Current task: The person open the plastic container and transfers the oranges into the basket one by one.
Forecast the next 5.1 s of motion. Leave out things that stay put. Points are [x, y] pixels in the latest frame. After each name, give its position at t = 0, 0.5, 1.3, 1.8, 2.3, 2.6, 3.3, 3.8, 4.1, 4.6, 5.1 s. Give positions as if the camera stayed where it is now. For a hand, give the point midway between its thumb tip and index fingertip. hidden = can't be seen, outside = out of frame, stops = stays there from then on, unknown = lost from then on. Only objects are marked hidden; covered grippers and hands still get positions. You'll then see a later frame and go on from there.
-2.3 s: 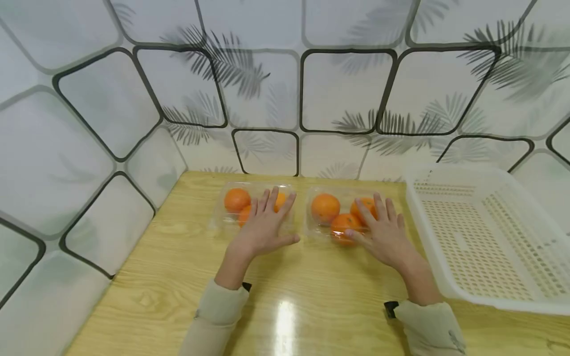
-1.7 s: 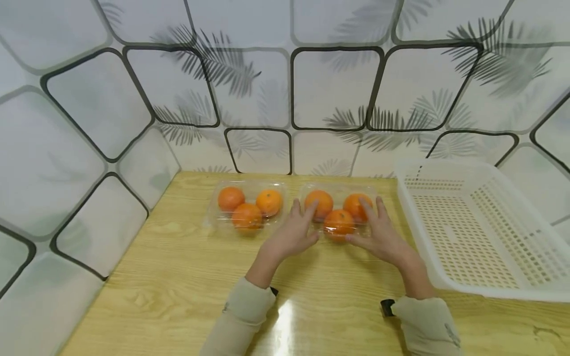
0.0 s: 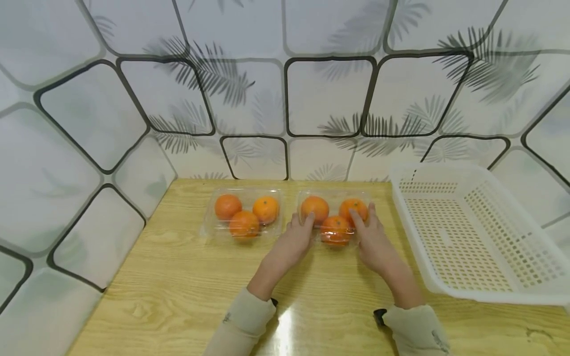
left hand: [311, 225] [310, 226] [309, 225] [310, 228] [311, 229] [312, 229] [302, 221] [304, 220] [300, 215] [299, 220] [298, 223]
right hand: [358, 225] [360, 227] [357, 226] [358, 224] [358, 223] [359, 225] [359, 224] [363, 220] [361, 216] [365, 205] [375, 187]

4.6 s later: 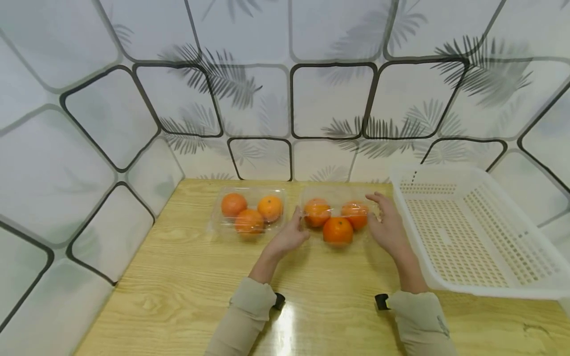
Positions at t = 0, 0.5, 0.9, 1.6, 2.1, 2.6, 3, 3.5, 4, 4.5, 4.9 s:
left hand: [303, 218] [302, 221] [301, 224] [299, 229] stops
right hand: [367, 204] [376, 186] [374, 185] [365, 195] [363, 202] [362, 205] [361, 207] [362, 206] [366, 204] [367, 205] [355, 220]

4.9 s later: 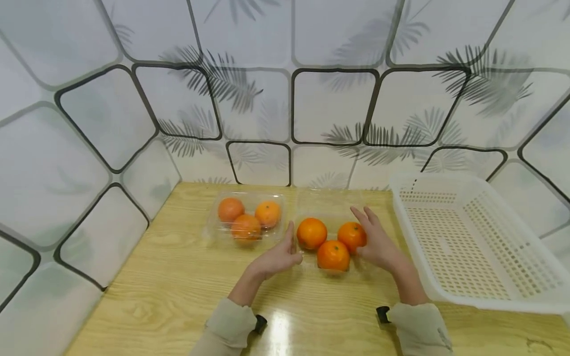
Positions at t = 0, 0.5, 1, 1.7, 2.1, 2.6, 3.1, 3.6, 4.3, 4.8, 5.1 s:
orange: [352, 237] [351, 235] [351, 236] [350, 238] [349, 237] [348, 236] [347, 236] [347, 235] [348, 231] [339, 217] [334, 208]
right hand: [355, 228] [349, 235] [350, 235] [347, 237] [346, 236] [345, 235] [345, 236] [344, 238] [342, 230] [335, 216] [330, 207]

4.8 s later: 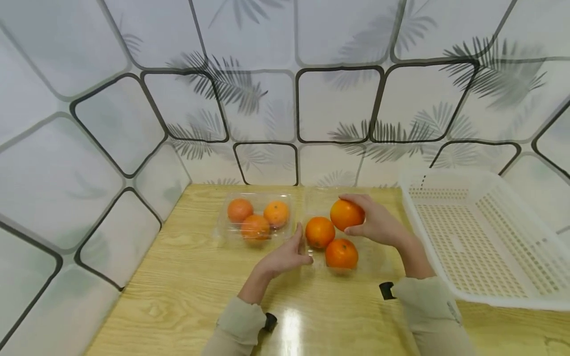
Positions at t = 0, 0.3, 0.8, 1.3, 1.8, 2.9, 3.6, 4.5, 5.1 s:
orange: [347, 215] [341, 207] [347, 192] [376, 177] [408, 170] [426, 195] [424, 203] [416, 204] [413, 202]
right hand: [343, 214] [337, 205] [346, 189] [376, 172] [406, 164] [421, 190] [418, 198] [409, 199] [409, 197]

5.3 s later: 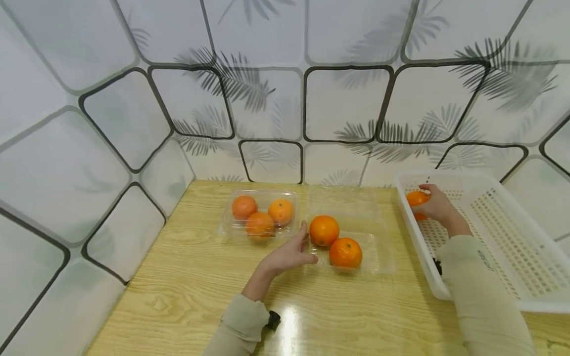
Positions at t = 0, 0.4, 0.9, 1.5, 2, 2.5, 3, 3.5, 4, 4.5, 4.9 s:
right hand: [414, 197] [415, 197] [414, 200] [416, 197] [420, 188] [413, 179] [395, 177] [372, 199] [357, 218] [345, 231] [344, 235]

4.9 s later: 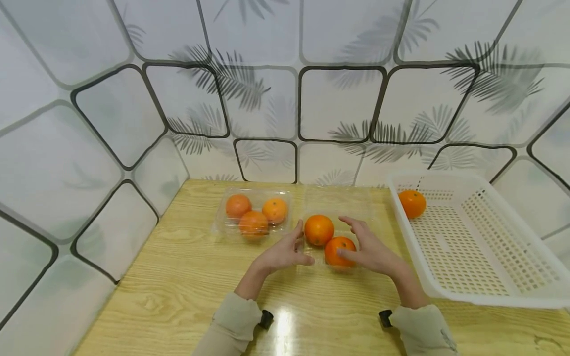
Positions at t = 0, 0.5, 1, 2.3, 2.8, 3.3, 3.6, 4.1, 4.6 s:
orange: [340, 253] [340, 253] [340, 253] [339, 252] [341, 250] [343, 248] [345, 244] [345, 237] [346, 236]
right hand: [338, 234] [337, 236] [337, 239] [334, 246] [334, 246] [336, 246] [337, 244] [338, 236] [338, 235]

